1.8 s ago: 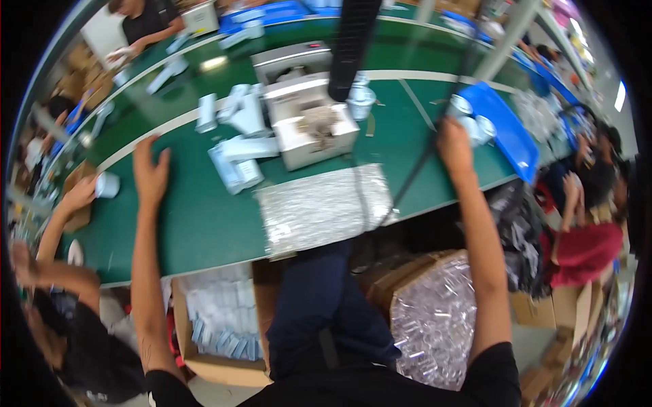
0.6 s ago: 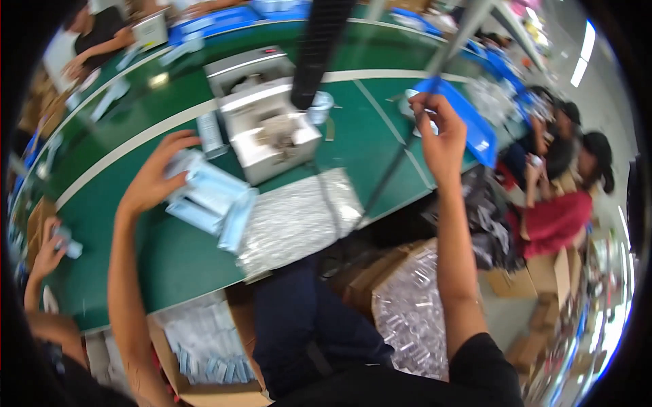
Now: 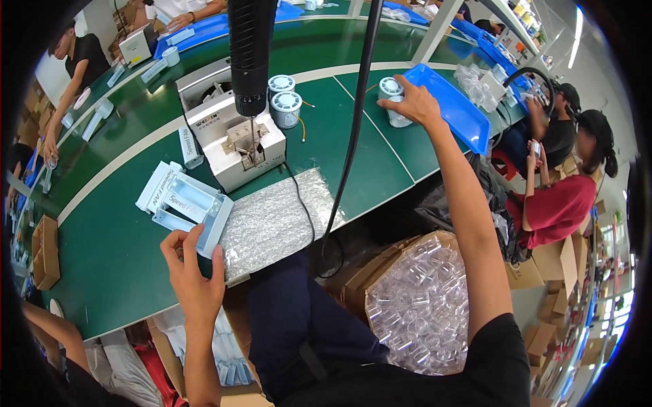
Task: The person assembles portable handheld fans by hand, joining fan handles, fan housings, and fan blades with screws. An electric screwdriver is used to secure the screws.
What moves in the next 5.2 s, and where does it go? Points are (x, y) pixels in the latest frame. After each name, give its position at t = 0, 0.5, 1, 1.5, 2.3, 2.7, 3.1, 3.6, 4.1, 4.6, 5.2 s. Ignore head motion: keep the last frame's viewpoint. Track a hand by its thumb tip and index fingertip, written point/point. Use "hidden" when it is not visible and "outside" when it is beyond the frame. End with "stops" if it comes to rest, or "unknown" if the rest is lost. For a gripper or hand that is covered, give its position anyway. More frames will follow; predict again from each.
round pale blue fan housing: (400, 115) (364, 138) (355, 128) (355, 128) (379, 127) (392, 120) (351, 268) (216, 247) hidden hidden hidden
round pale blue fan housing: (390, 91) (339, 101) (315, 123) stops
pale blue Speed FAN handle: (214, 226) (214, 226) (214, 226) (214, 226) (201, 233) (206, 234) (212, 241) (148, 213) (164, 209) (162, 214) (154, 226)
left hand: (218, 252)/(200, 228) (215, 243)/(204, 229) (216, 247)/(204, 237) (218, 242)/(207, 234) (219, 250)/(201, 252) (210, 254)/(194, 232) (216, 235)/(212, 220) (143, 210)/(149, 190) (158, 207)/(169, 187) (156, 214)/(169, 192) (146, 225)/(155, 198)
right hand: (379, 101)/(394, 82) (332, 116)/(344, 90) (456, 140)/(464, 140) (446, 117)/(451, 110) (389, 103)/(393, 96) (389, 115)/(397, 103) (346, 232)/(317, 237) (202, 232)/(199, 225) (215, 227)/(212, 217) (216, 230)/(211, 221) (210, 236)/(202, 224)

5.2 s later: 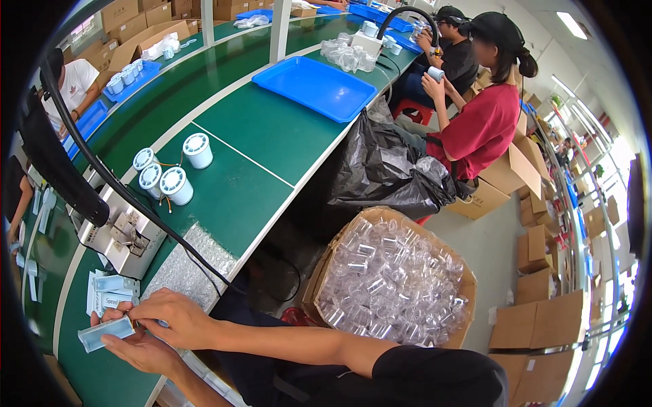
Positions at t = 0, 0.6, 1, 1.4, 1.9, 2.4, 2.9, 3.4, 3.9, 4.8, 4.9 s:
round pale blue fan housing: hidden hidden (180, 302) (177, 296) (174, 296) (172, 296) (166, 286) (175, 298) (172, 297) (172, 301) (169, 304)
pale blue Speed FAN handle: (106, 333) (108, 325) (125, 300) (120, 305) (143, 311) (139, 302) (150, 247) (176, 248) (185, 256) (177, 243) (178, 236)
left hand: (100, 335)/(97, 310) (110, 320)/(96, 303) (120, 302)/(113, 282) (113, 306)/(111, 286) (143, 309)/(141, 302) (149, 303)/(134, 289) (176, 294)/(156, 277) (194, 310)/(150, 283) (193, 307)/(151, 283) (189, 309)/(154, 285) (183, 303)/(157, 285)
right hand: (146, 324)/(134, 317) (147, 322)/(139, 314) (160, 295)/(158, 294) (159, 281)/(157, 284) (153, 282)/(152, 282) (164, 295)/(148, 266) (154, 261)/(158, 260) (164, 274)/(157, 266) (172, 277)/(167, 264) (178, 254)/(172, 242) (182, 250)/(182, 233)

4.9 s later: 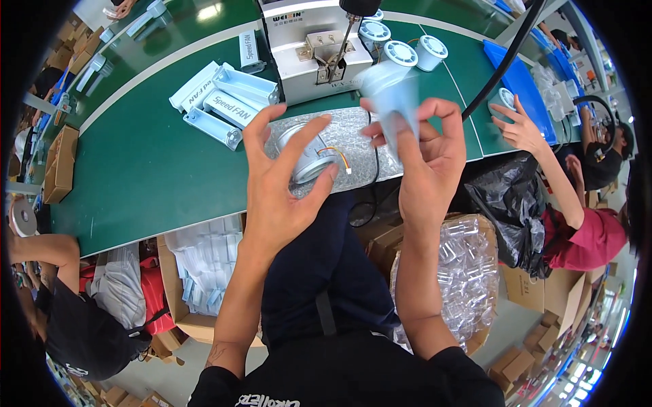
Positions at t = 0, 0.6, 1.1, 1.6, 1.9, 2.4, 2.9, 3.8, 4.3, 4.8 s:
black electric screwdriver: (361, 6) (361, 6) (361, 6) (361, 6) (361, 6) (361, 6) (361, 6) outside outside outside
round pale blue fan housing: (307, 153) (318, 156) (318, 156) (316, 154) (316, 155) (304, 154) (306, 163) (289, 151) (285, 146) (291, 149)
pale blue Speed FAN handle: (391, 102) (414, 127) (430, 116) (399, 125) (383, 126) (351, 123) (341, 126) (290, 108) (277, 94) (298, 97)
left hand: (325, 164)/(322, 124) (348, 161)/(344, 153) (349, 162)/(345, 154) (345, 163)/(344, 152) (343, 163)/(340, 149) (333, 174)/(292, 101) (332, 176)/(311, 121) (318, 157)/(283, 118) (313, 147)/(273, 115) (317, 151)/(281, 117)
right hand: (398, 118)/(411, 105) (408, 130)/(408, 113) (454, 107)/(415, 74) (408, 138)/(393, 82) (387, 142)/(380, 88) (352, 140)/(361, 81) (346, 137)/(343, 75) unknown

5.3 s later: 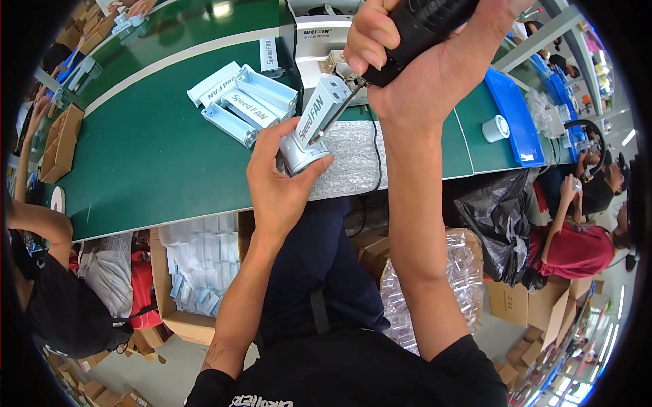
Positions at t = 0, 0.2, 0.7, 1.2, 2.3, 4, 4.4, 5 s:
black electric screwdriver: (418, 28) (431, 32) (399, 8) (440, 36) (414, 1) (400, 39) (474, 61) (266, 52)
round pale blue fan housing: (304, 156) (304, 157) (310, 145) (311, 146) (314, 144) (311, 143) (171, 149) (134, 137)
round pale blue fan housing: (495, 129) (495, 129) (495, 129) (495, 129) (495, 129) (495, 129) (495, 129) (481, 111)
pale blue Speed FAN handle: (320, 111) (322, 116) (300, 112) (312, 105) (315, 105) (310, 102) (132, 114) (135, 110)
left hand: (328, 159)/(301, 124) (325, 161)/(298, 126) (323, 160)/(297, 123) (326, 156)/(301, 114) (329, 156)/(302, 116) (326, 153)/(298, 113) (161, 140)/(153, 126) outside
right hand: outside/(388, 8) (536, 9)/(401, 13) unknown

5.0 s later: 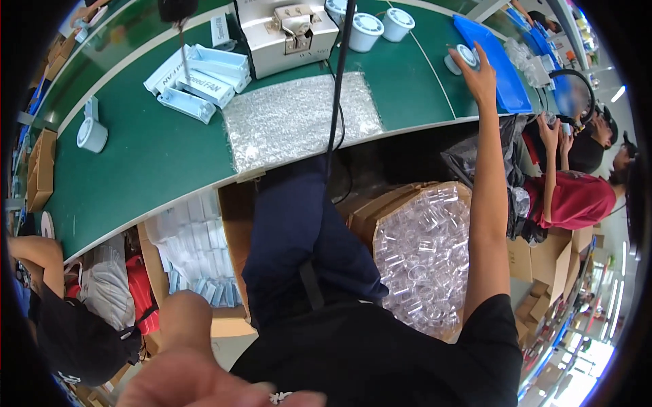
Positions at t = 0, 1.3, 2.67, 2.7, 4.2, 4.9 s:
round pale blue fan housing: (459, 59) (283, 108) (308, 120) (308, 121) (328, 128) (323, 132)
pale blue Speed FAN handle: (186, 105) (188, 112) (279, 75) (288, 70) (379, 125) (370, 103)
left hand: outside (199, 124)/(195, 95) (283, 150)/(258, 113) (286, 163)/(248, 123) (341, 152)/(341, 96) (349, 145)/(339, 100)
right hand: (451, 53)/(472, 45) (271, 124)/(269, 115) (298, 102)/(300, 82) (301, 98)/(303, 81) (353, 123)/(351, 107) (355, 128)/(355, 88)

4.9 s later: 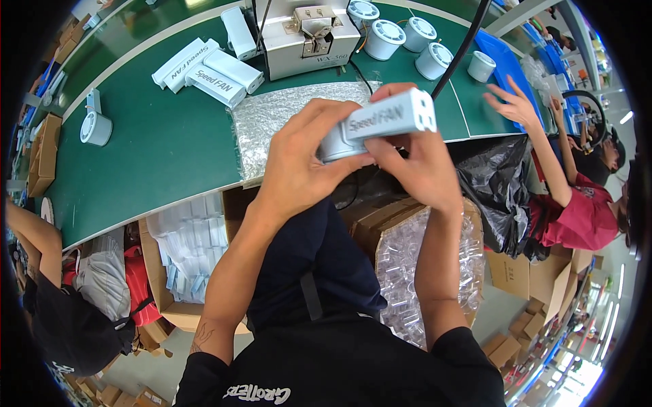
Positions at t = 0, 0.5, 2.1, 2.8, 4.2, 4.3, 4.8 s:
round pale blue fan housing: (338, 142) (288, 125) stops
pale blue Speed FAN handle: (389, 117) (296, 82) (299, 78) (293, 79) (297, 75) stops
left hand: (364, 159)/(358, 112) (312, 138)/(285, 93) (311, 131)/(284, 88) stops
right hand: (371, 142)/(375, 100) outside unknown

